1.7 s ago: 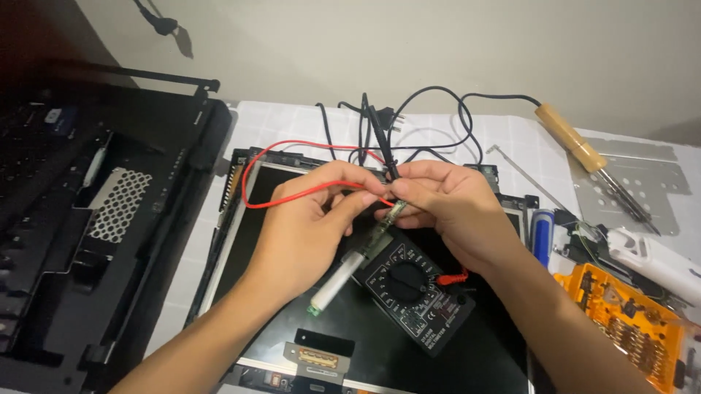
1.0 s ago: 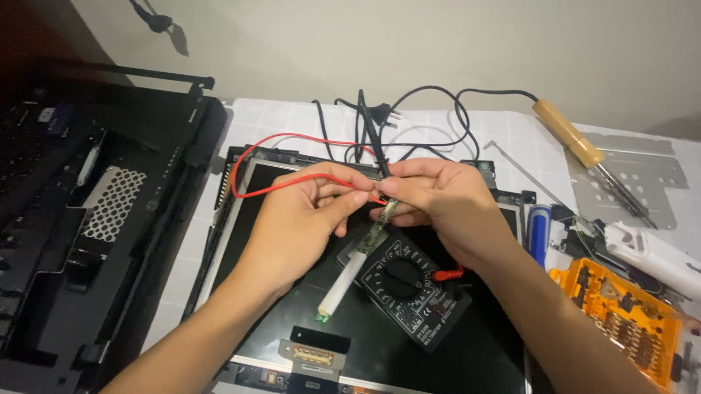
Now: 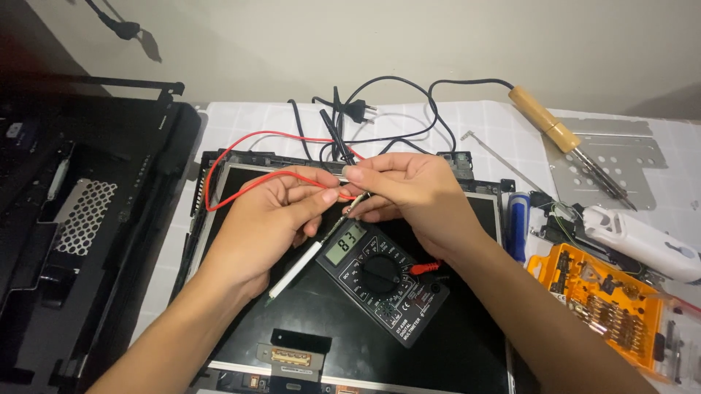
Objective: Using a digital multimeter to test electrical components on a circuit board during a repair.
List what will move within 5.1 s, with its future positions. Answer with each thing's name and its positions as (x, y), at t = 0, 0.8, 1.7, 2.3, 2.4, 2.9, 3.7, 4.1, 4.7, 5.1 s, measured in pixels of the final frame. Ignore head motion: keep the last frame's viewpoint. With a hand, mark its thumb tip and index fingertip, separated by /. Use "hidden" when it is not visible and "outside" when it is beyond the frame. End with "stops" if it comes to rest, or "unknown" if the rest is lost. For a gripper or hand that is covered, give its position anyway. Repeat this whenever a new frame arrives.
narrow green circuit board with white sleeve: (318, 246) (318, 247) (319, 248) (322, 243) (322, 243) (324, 239) (324, 239) (337, 250) (361, 269) (364, 273)
red multimeter probe with lead: (329, 189) (329, 191) (331, 193) (332, 192) (332, 191) (331, 189) (329, 188) (334, 191) (346, 196) (354, 205)
black multimeter probe with lead: (337, 141) (341, 141) (345, 140) (347, 139) (346, 138) (347, 136) (346, 134) (353, 136) (392, 124) (425, 128)
left hand: (338, 194)/(339, 187) (338, 196)/(337, 188) (340, 197)/(336, 191) (338, 196)/(338, 193) (337, 196)/(337, 193) (336, 194)/(334, 189) (336, 193)/(334, 188) (341, 195)/(338, 193) (349, 194)/(354, 200) (352, 203)/(364, 206)
right hand: (347, 171)/(349, 177) (349, 172)/(351, 178) (353, 174)/(354, 177) (355, 172)/(359, 171) (355, 171)/(358, 172) (355, 167)/(357, 169) (355, 166)/(357, 169) (364, 171)/(366, 165) (396, 173)/(399, 161) (403, 186)/(405, 177)

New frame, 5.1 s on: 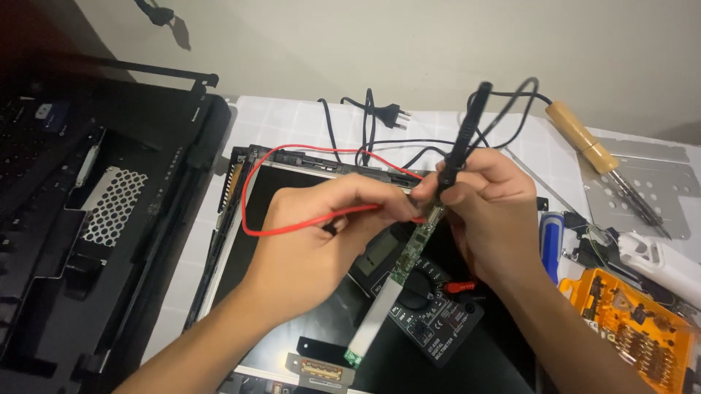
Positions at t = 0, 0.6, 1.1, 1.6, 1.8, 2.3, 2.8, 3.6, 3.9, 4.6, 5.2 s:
narrow green circuit board with white sleeve: (395, 282) (384, 275) (355, 245) (342, 227) (339, 220) (335, 212) (332, 195) (331, 191) (327, 194) stops
red multimeter probe with lead: (396, 213) (392, 204) (372, 198) (369, 198) (370, 198) (367, 197) (363, 190) stops
black multimeter probe with lead: (466, 137) (449, 128) (405, 135) (406, 146) stops
left hand: (394, 211)/(406, 216) (396, 205)/(398, 210) (377, 205)/(380, 199) (376, 205)/(383, 191) (375, 202)/(382, 192) (372, 204)/(382, 194) (368, 204)/(379, 187) (370, 201)/(376, 183) (371, 204)/(379, 187) (365, 205)/(370, 186) (372, 202)/(372, 188)
right hand: (437, 195)/(440, 186) (437, 184)/(439, 170) (409, 175)/(415, 171) (401, 170)/(402, 178) (400, 170)/(401, 183) (401, 170)/(398, 186) (405, 169)/(392, 178) (401, 166)/(387, 182) (399, 167)/(383, 176) (400, 169)/(389, 177) (397, 170)/(391, 186)

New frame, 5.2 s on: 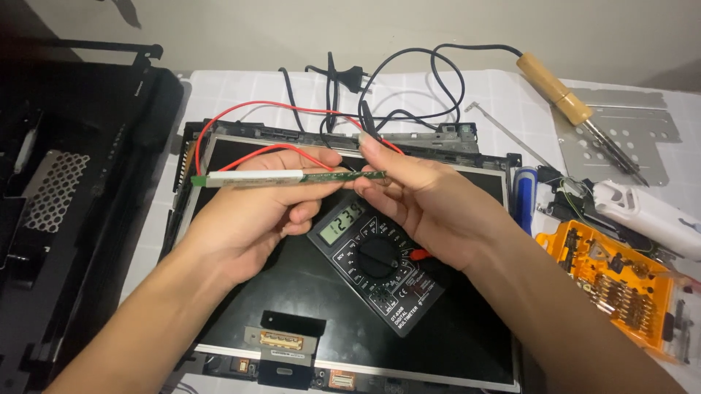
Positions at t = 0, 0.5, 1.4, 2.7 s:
narrow green circuit board with white sleeve: (291, 177) (290, 181) (284, 185) (318, 128)
red multimeter probe with lead: (328, 167) (328, 170) (326, 171) (293, 142)
black multimeter probe with lead: (368, 121) (366, 122) (358, 123) (408, 97)
left hand: (339, 179)/(339, 165) (340, 182)/(342, 170) (336, 182)/(342, 170) (318, 137)/(327, 142)
right hand: (362, 143)/(360, 161) (360, 142)/(354, 158) (358, 146)/(349, 160) (386, 151)/(419, 121)

